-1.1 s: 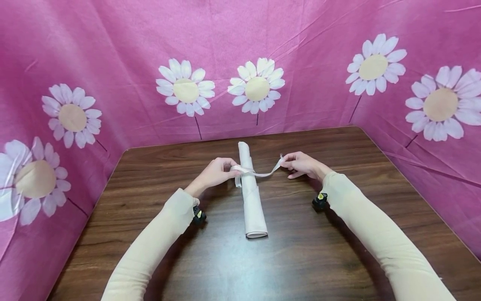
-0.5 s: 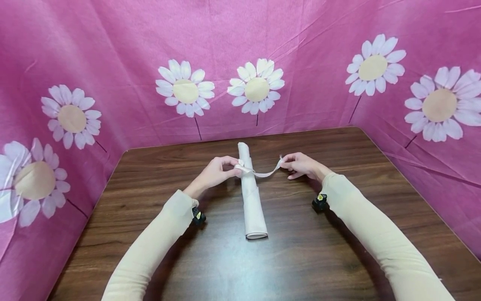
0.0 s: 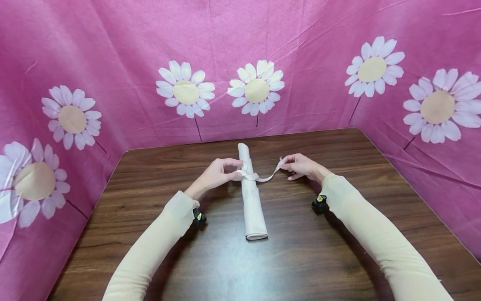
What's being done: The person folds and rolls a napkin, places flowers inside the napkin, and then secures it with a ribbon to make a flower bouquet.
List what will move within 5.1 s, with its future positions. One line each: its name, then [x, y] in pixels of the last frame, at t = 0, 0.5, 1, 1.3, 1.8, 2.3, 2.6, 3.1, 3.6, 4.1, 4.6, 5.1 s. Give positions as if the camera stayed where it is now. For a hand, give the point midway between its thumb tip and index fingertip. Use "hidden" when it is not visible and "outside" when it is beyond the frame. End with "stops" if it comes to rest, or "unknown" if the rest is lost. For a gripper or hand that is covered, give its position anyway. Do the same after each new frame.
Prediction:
left hand: [247, 170] [246, 167] [241, 162] [239, 161] [232, 168] [225, 178] [223, 181] [231, 171] [245, 173] [247, 172] [250, 170] [245, 173]
right hand: [285, 168] [285, 168] [285, 169] [287, 165] [301, 158] [310, 158] [311, 161] [296, 155] [262, 171] [257, 175] [257, 176] [259, 173]

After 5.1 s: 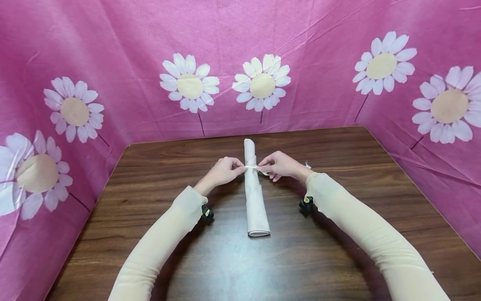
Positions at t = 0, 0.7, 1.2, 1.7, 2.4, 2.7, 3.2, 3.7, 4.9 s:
left hand: [249, 170] [247, 175] [244, 175] [245, 176] [245, 176] [243, 176] [241, 177] [235, 190] [240, 204]
right hand: [263, 170] [265, 175] [266, 175] [267, 174] [266, 173] [267, 173] [268, 172] [275, 187] [269, 186]

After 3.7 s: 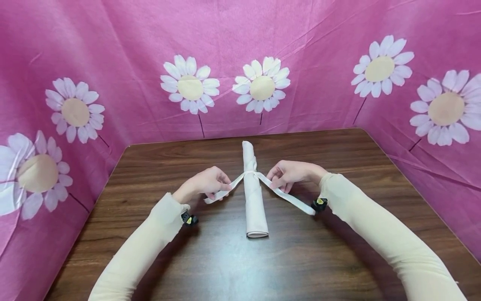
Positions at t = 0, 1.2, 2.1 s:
left hand: [235, 191] [240, 205] [240, 208]

